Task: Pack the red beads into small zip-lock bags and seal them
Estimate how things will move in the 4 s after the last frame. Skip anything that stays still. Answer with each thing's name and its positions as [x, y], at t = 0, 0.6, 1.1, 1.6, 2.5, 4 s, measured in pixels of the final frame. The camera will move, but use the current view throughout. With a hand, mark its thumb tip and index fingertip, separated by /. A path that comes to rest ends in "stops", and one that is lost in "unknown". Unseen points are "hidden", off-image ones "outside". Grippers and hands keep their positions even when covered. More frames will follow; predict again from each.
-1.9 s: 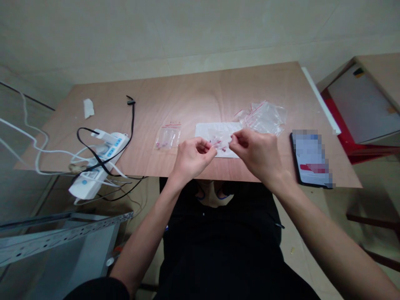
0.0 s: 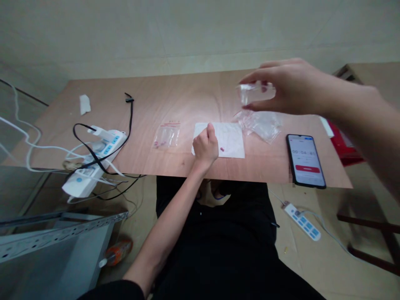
small zip-lock bag: [167, 136] [167, 136] [169, 131] [168, 131] [198, 128] [222, 135]
left hand: [212, 124]/[214, 139] [228, 130]/[224, 135] [175, 130]/[166, 126] [175, 134]/[170, 136] [190, 119]/[193, 131] [227, 131]/[224, 136]
right hand: [244, 112]/[239, 90] [244, 124]/[251, 111] [246, 117]/[261, 101] [244, 113]/[251, 99] [207, 135]/[202, 133] [224, 143]/[216, 138]

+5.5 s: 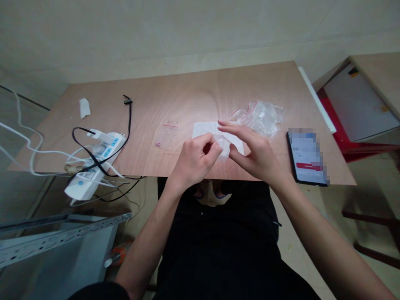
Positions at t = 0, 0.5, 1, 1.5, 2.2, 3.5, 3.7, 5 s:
small zip-lock bag: [221, 145] [227, 152] [214, 154] [210, 152] hidden hidden hidden hidden
small zip-lock bag: [166, 136] [166, 136] [166, 136] [166, 136] [166, 136] [206, 138] [211, 138] [220, 148]
left hand: [216, 145]/[210, 156] [211, 137]/[207, 152] [212, 140]/[222, 132] [213, 135]/[219, 147] [226, 129]/[222, 133] [201, 130]/[199, 137] [217, 134]/[216, 136] [214, 150]/[211, 154]
right hand: [229, 146]/[216, 133] [220, 156]/[220, 145] [207, 146]/[224, 149] [204, 107]/[200, 111] [243, 124]/[254, 108] [211, 137]/[208, 137] [216, 144]/[209, 137] [234, 143]/[233, 150]

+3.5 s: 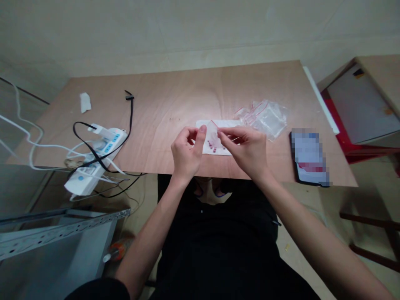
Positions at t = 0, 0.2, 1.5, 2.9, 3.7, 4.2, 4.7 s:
small zip-lock bag: [211, 136] [215, 135] [224, 146] [223, 143] [219, 144] [272, 88] hidden
left hand: [206, 127]/[203, 134] [223, 131]/[221, 134] [218, 147]/[215, 152] [212, 133]/[226, 135] [220, 132]/[227, 137] [223, 124]/[223, 131] [224, 128]/[221, 132]
right hand: [216, 134]/[213, 135] [220, 141]/[214, 134] [239, 141]/[237, 149] [218, 153]/[222, 145] [234, 126]/[264, 135] [260, 98]/[266, 81] [240, 123]/[258, 106]

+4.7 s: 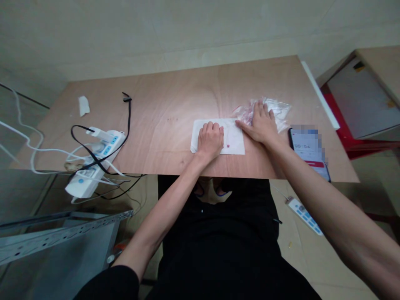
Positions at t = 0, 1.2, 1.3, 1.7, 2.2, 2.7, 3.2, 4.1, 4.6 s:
bunch of empty zip-lock bags: [265, 114] [253, 88] [247, 87] [166, 104] [158, 123] [159, 129] stops
small zip-lock bag: hidden hidden hidden hidden [133, 117] [120, 115] [168, 124] [183, 149] [185, 144]
left hand: [221, 127]/[218, 131] [214, 123]/[214, 120] [213, 119]/[215, 116] [164, 107]/[173, 106] [157, 113]/[162, 125] [124, 111]/[127, 118] [182, 131]/[177, 136] [173, 131]/[178, 139] [186, 133]/[184, 137]
right hand: [238, 122]/[256, 103] [258, 96]/[255, 85] [251, 96]/[247, 83] [173, 135]/[160, 112] [166, 136]/[152, 122] [169, 134]/[160, 130] [164, 121]/[168, 130] [185, 143]/[190, 145] [187, 140]/[189, 146]

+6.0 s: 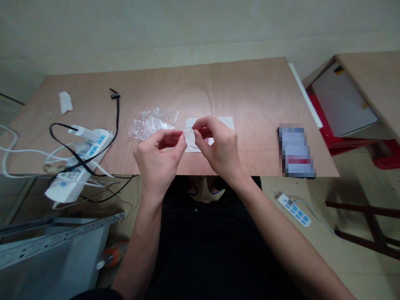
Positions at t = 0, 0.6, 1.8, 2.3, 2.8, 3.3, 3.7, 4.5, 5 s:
small zip-lock bag: [189, 138] [182, 140] [178, 150] [189, 152] [189, 152] [198, 151] [185, 151] [201, 150] [203, 149]
a few red beads: [217, 146] [217, 146] [217, 146] [214, 144] [209, 141] [187, 146] [194, 152] [206, 161] [209, 158]
left hand: [186, 136]/[184, 132] [201, 143]/[189, 122] [190, 151]/[180, 144] [198, 154]/[192, 148] [200, 153]/[194, 148] [212, 151]/[199, 144] [202, 148]/[187, 142] [195, 139]/[193, 141] [200, 138]/[197, 142]
right hand: [199, 132]/[190, 132] [196, 138]/[182, 134] [220, 145]/[218, 138] [217, 143]/[214, 145] [211, 141]/[210, 143] [197, 146]/[193, 152] [208, 142]/[208, 141] [205, 143]/[207, 145] [205, 140]/[208, 142]

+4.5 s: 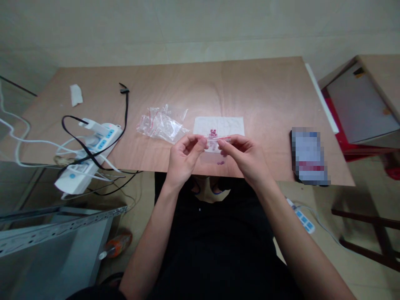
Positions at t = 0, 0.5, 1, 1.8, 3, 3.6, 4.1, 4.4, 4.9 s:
small zip-lock bag: [213, 150] [215, 149] [216, 151] [217, 155] [257, 125] stops
small zip-lock bag: hidden hidden hidden hidden [201, 139] [193, 150] [211, 164] [211, 167] [201, 170]
a few red beads: [221, 163] [223, 160] [225, 163] [225, 165] [267, 135] stops
left hand: [207, 139]/[204, 140] [213, 138]/[209, 141] [221, 141]/[218, 142] [219, 145]/[224, 149] [187, 138]/[181, 140] [218, 147]/[195, 136] [221, 168]/[212, 150] [221, 170]/[217, 157] [214, 170]/[205, 166]
right hand: [218, 143]/[218, 145] [219, 140]/[220, 142] [222, 141]/[224, 147] [223, 143]/[222, 148] [211, 152]/[212, 148] [205, 169]/[202, 163] [218, 162]/[214, 163] [210, 172]/[207, 162] [210, 162]/[206, 161]

